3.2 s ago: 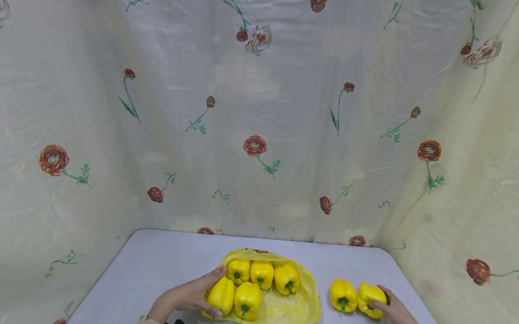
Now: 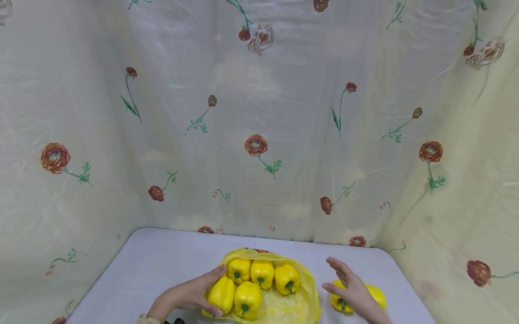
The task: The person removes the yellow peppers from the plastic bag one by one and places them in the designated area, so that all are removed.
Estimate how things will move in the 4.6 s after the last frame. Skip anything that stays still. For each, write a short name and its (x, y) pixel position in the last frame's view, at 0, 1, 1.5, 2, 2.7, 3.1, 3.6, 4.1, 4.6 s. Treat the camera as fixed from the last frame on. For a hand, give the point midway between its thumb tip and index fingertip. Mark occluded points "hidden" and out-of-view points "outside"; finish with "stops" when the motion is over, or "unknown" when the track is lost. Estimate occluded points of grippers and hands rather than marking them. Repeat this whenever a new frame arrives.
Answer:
right hand: (325, 260) (293, 273) (287, 277) (283, 278) (272, 278) (266, 276) (260, 278) (257, 279) (255, 282)

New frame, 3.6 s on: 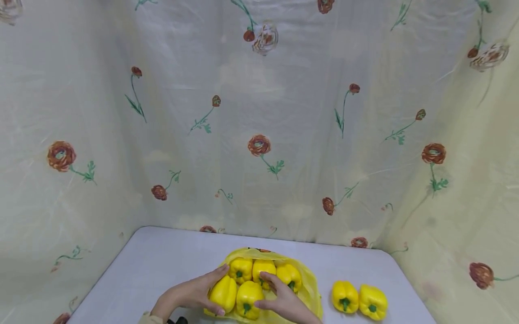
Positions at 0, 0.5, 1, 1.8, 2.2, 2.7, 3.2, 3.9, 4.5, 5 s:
yellow bell pepper: (250, 301) (250, 301) (250, 301) (250, 302) (251, 302) (255, 303) (259, 301) (273, 292) (287, 283) (302, 277)
right hand: (262, 278) (259, 279) (257, 282) (257, 287) (258, 286) (260, 286) (265, 285) (276, 277) (290, 267) (305, 261)

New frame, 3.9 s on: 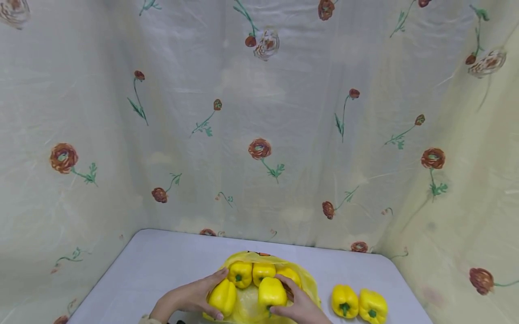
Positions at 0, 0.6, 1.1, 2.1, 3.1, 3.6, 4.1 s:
yellow bell pepper: (272, 296) (287, 287) (302, 281) (326, 279) (351, 292) (362, 296) (382, 304)
right hand: (276, 280) (290, 271) (305, 265) (328, 263) (350, 277) (362, 280) (381, 286)

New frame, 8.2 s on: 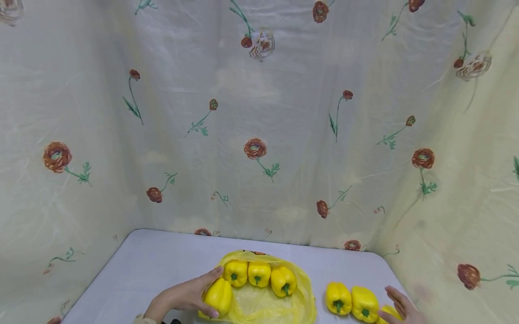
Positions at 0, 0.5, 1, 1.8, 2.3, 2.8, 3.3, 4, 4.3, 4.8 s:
right hand: (380, 287) (360, 280) (340, 276) (313, 278) (296, 277) (278, 279) (264, 277) (249, 279) (244, 279) (237, 283)

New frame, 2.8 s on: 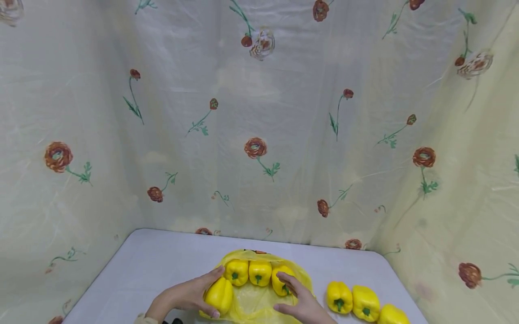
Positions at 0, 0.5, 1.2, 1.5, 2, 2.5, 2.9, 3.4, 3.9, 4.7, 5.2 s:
yellow bell pepper: (219, 297) (219, 297) (219, 297) (219, 297) (219, 297) (219, 297) (219, 296) (218, 295) (219, 294) (228, 293) (241, 291)
right hand: (279, 278) (265, 276) (250, 278) (245, 278) (238, 282) (232, 284) (230, 284) (229, 284) (230, 283) (238, 280) (250, 277)

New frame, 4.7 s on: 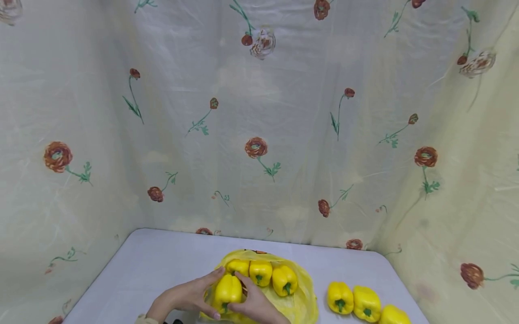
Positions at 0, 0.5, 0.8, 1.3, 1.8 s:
yellow bell pepper: (228, 293) (242, 291) (256, 290) (277, 288) (291, 290)
right hand: (238, 280) (251, 277) (263, 277) (284, 274) (297, 274)

